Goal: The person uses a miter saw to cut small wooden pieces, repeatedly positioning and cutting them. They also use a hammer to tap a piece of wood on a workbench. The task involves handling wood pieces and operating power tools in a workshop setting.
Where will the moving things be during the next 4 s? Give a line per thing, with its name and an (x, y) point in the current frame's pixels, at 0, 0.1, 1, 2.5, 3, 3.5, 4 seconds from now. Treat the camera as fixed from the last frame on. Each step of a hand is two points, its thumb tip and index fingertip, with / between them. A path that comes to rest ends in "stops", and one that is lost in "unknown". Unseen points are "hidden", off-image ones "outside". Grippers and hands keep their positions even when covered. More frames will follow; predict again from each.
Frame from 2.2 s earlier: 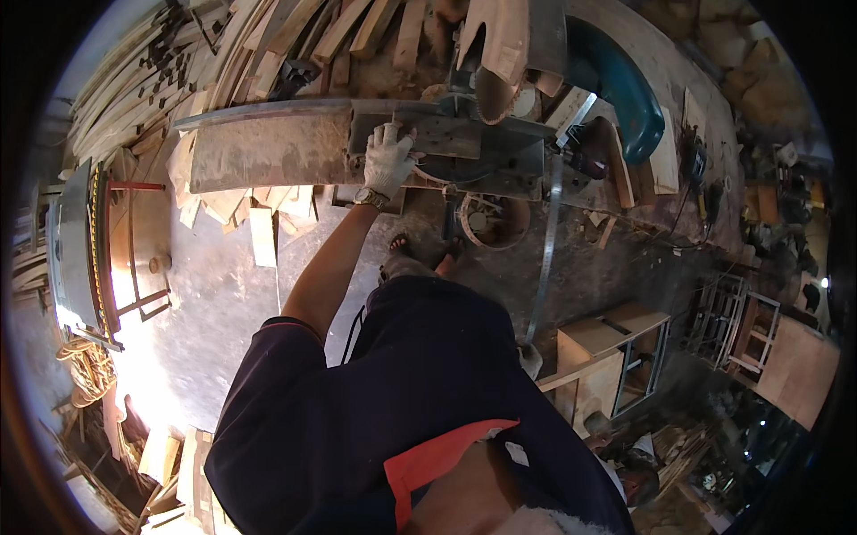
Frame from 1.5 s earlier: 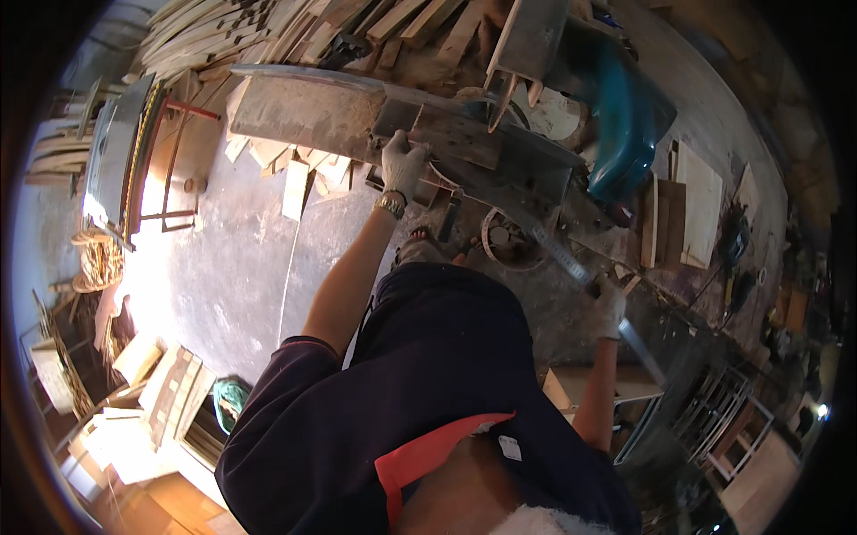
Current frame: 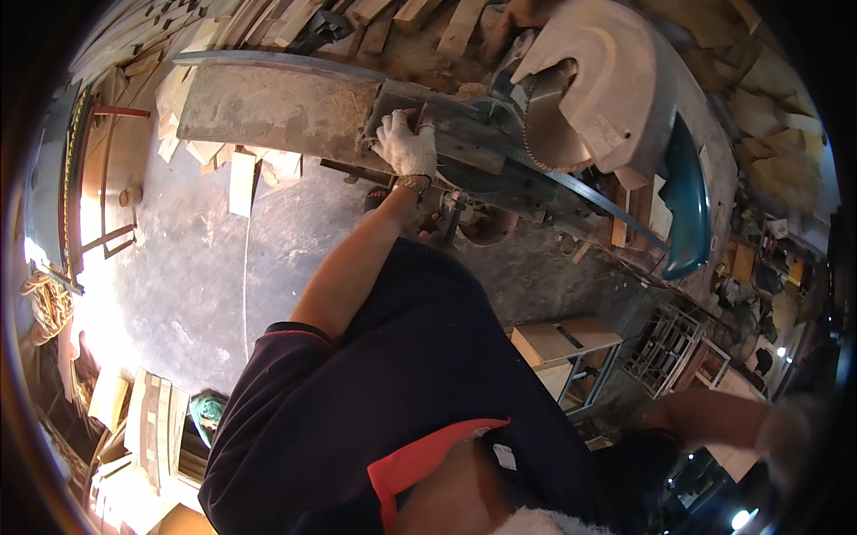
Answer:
blue pen: hidden hidden hidden (454, 213) (534, 234) (538, 186) (511, 162)
left hand: (428, 122)/(415, 116) (430, 123)/(413, 116) (425, 121)/(420, 120) (394, 139)/(404, 141) (408, 115)/(397, 113) (412, 116)/(405, 113) (411, 116)/(404, 111)

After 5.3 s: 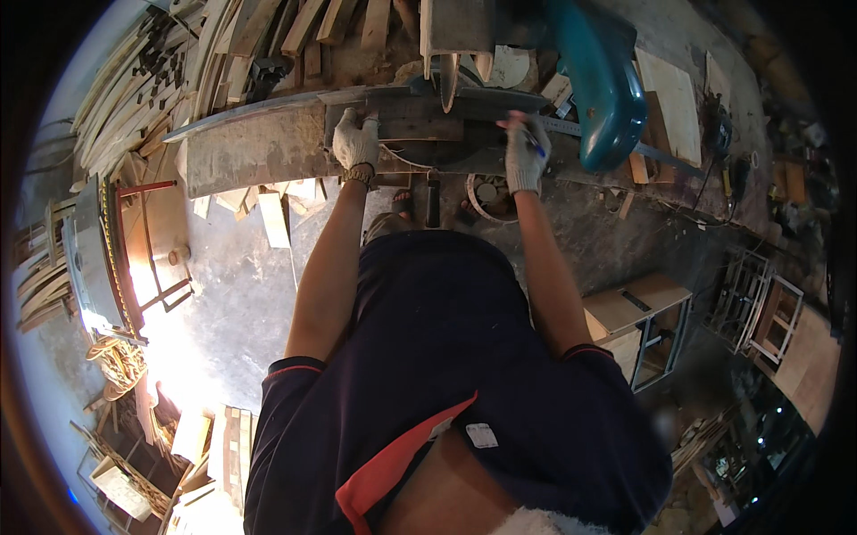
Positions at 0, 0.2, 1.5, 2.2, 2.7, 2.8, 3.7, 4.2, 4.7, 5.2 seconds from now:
long steel ruler: (565, 127) (614, 140) (618, 70) (551, 119) stops
blue pen: (532, 142) (539, 139) (578, 127) (444, 213) (423, 237) (430, 232) (458, 322) (410, 293) (431, 318) (451, 341)
left hand: (371, 117)/(365, 113) (371, 115)/(363, 108) (439, 202)/(447, 193) (381, 177)/(396, 173) (377, 193)/(383, 193) (382, 201)/(387, 199) (338, 301)/(349, 291) (402, 296)/(413, 276) (319, 317)/(326, 306) (310, 318)/(311, 310)
right hand: (523, 122)/(519, 113) (570, 143)/(567, 141) (572, 128)/(575, 130) (423, 209)/(423, 203) (400, 227)/(404, 220) (413, 224)/(412, 218) (447, 331)/(446, 322) (409, 302)/(412, 285) (433, 341)/(429, 334) (448, 346)/(448, 333)

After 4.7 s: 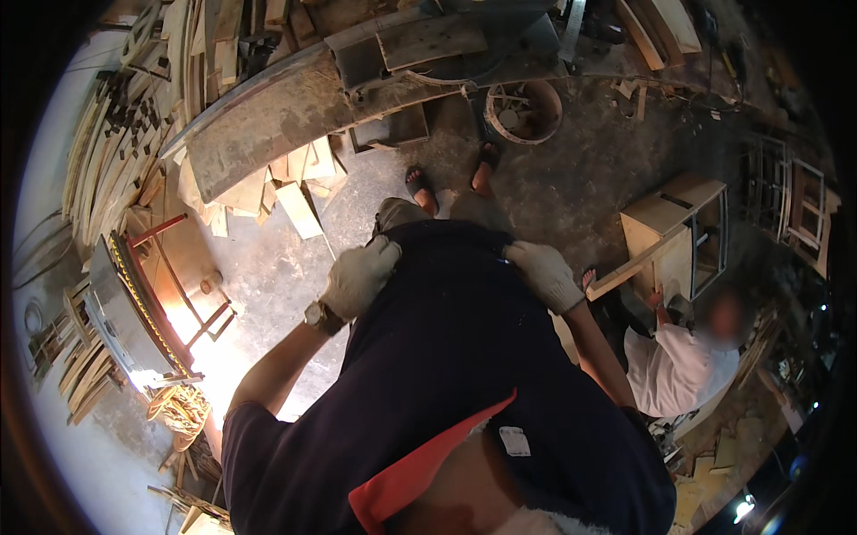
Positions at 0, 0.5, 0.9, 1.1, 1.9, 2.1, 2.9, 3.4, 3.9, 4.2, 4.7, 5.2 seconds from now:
blue pen: (505, 239) (533, 259) (561, 296) (573, 259) (746, 199) hidden hidden hidden hidden hidden hidden hidden
left hand: (385, 271)/(391, 256) (377, 274)/(376, 264) (382, 314)/(379, 304) (397, 254)/(393, 243) (468, 229)/(463, 210) (499, 220)/(495, 204) (425, 122)/(412, 103) (431, 63)/(410, 33) (418, 66)/(396, 40) stops
right hand: (515, 263)/(508, 257) (531, 265)/(527, 251) (564, 283)/(565, 271) (572, 263)/(576, 255) (731, 184)/(726, 174) (755, 188)/(753, 180) (737, 27)/(731, 11) outside (565, 58)/(571, 41) (561, 71)/(565, 60) (560, 80)/(568, 68) (555, 82)/(568, 71)

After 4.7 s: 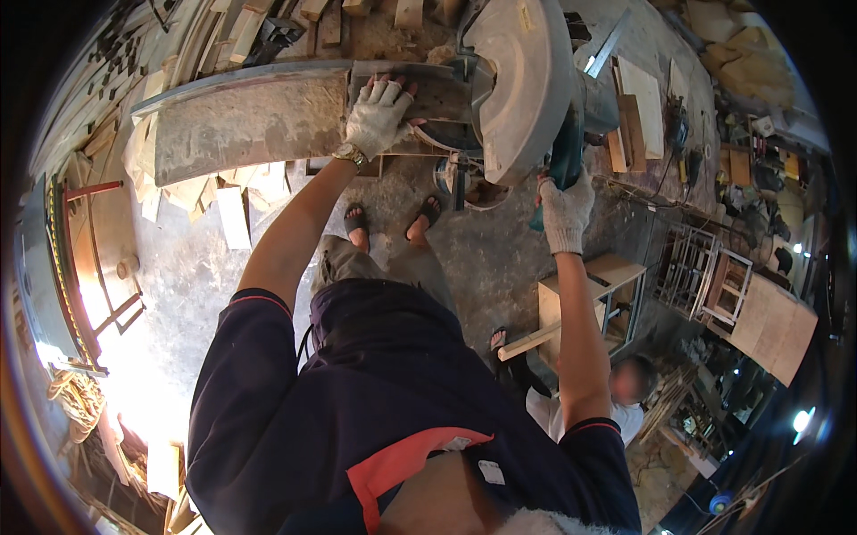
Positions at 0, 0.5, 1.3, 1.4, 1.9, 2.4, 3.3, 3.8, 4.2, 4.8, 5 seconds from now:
short dark wooden board: (431, 99) (430, 99) (430, 99) (429, 100) (430, 100) (430, 100) (429, 97) (427, 95) (421, 91) stops
teal and grey miter saw: (540, 94) (539, 94) (538, 100) (538, 99) (532, 104) (529, 105) (521, 101) (598, 69) (604, 49) stops
small thin wood offcut: hidden hidden hidden hidden hidden hidden hidden hidden hidden (451, 81) (455, 120)
left hand: (418, 119)/(411, 86) (418, 120)/(410, 85) (417, 120)/(412, 85) (417, 121)/(412, 86) (416, 123)/(411, 86) (415, 124)/(411, 87) (412, 121)/(407, 84) (403, 112)/(405, 80) (402, 113)/(401, 79) (398, 116)/(398, 78) (395, 114)/(395, 76)
right hand: (545, 176)/(554, 165) (539, 175)/(552, 167) (540, 180)/(549, 173) (540, 183)/(547, 174) (535, 188)/(543, 178) (530, 188)/(541, 180) (519, 181)/(533, 170) (650, 68)/(651, 73) (568, 83)/(559, 80) (450, 91)/(449, 105) (463, 133)/(457, 143)

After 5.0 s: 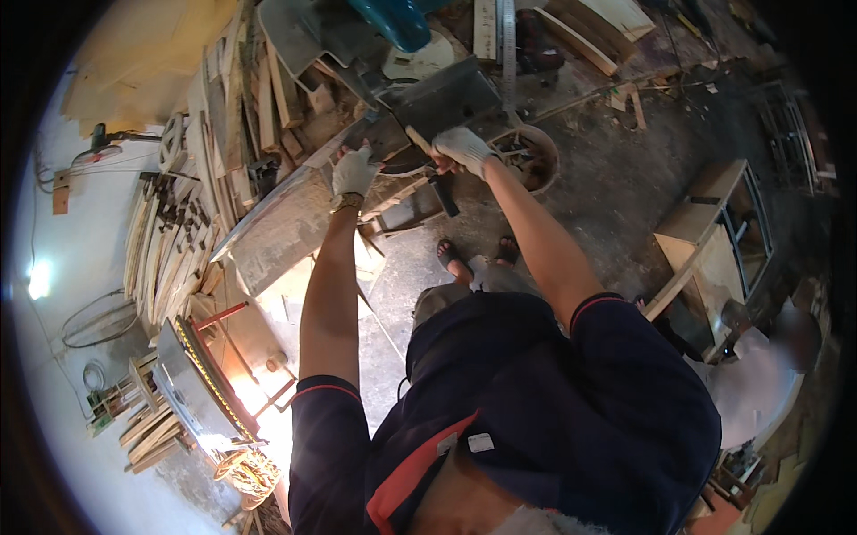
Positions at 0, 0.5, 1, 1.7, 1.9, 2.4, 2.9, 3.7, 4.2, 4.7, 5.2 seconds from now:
blue pen: hidden hidden hidden hidden (384, 209) (407, 170) (432, 184) hidden hidden hidden hidden
short dark wooden board: (379, 140) (376, 140) (387, 140) (399, 146) (394, 140) (397, 137) (408, 133) stops
left hand: (384, 165)/(364, 139) (384, 164)/(366, 138) (398, 156)/(379, 132) (420, 154)/(397, 131) (414, 160)/(396, 137) (404, 151)/(395, 140) (432, 157)/(416, 132) (420, 153)/(408, 133) (413, 151)/(402, 145) (409, 148)/(397, 144) (413, 155)/(403, 145)
right hand: (434, 147)/(437, 157) (600, 165)/(599, 160) outside/(493, 515) (346, 379)/(344, 341) (385, 215)/(386, 211) (404, 158)/(397, 170) (429, 192)/(438, 193) (365, 198)/(377, 183) (361, 190)/(371, 178) (361, 194)/(368, 185) (358, 189)/(362, 183)

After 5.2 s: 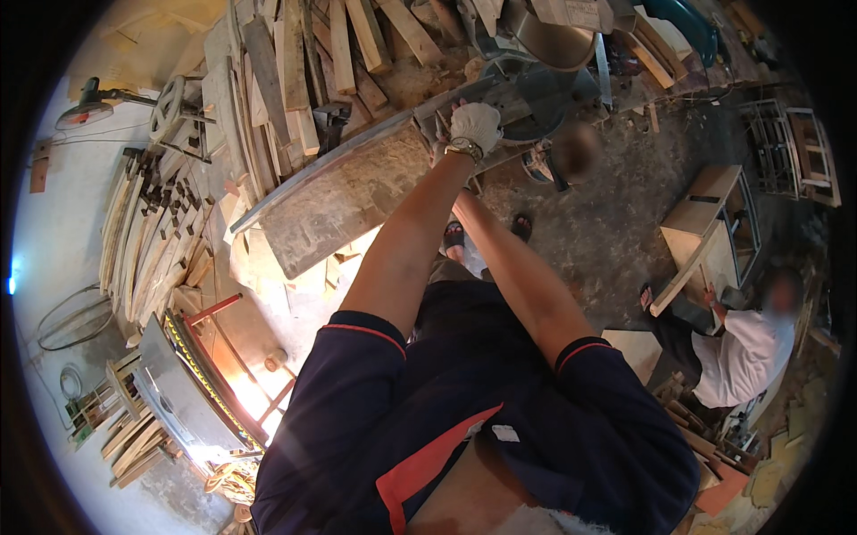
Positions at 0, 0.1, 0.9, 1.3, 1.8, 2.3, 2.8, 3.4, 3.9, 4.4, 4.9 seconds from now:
blue pen: hidden hidden (578, 244) (604, 227) (686, 165) (688, 111) (684, 59) (652, 120) (641, 139) (660, 72) (652, 103)
short dark wooden board: (493, 107) (493, 107) (509, 146) (560, 214) (672, 130) (693, 55) (660, 24) stops
left hand: (497, 129)/(484, 118) (498, 129)/(484, 118) (487, 184)/(492, 175) (524, 232)/(520, 224) (587, 180)/(570, 163) (588, 176)/(576, 182) (600, 165)/(590, 166) (622, 92)/(624, 108) (625, 124)/(618, 135) (627, 152)/(615, 146) (623, 138)/(612, 138)
right hand: (430, 157)/(432, 152) (429, 165)/(430, 161) (581, 233)/(569, 239) (599, 219)/(593, 230) (683, 155)/(676, 154) (707, 76)/(702, 75) (682, 54)/(670, 59) (659, 124)/(648, 125) (648, 138)/(639, 149) (653, 80)/(657, 84) (653, 108)/(655, 122)

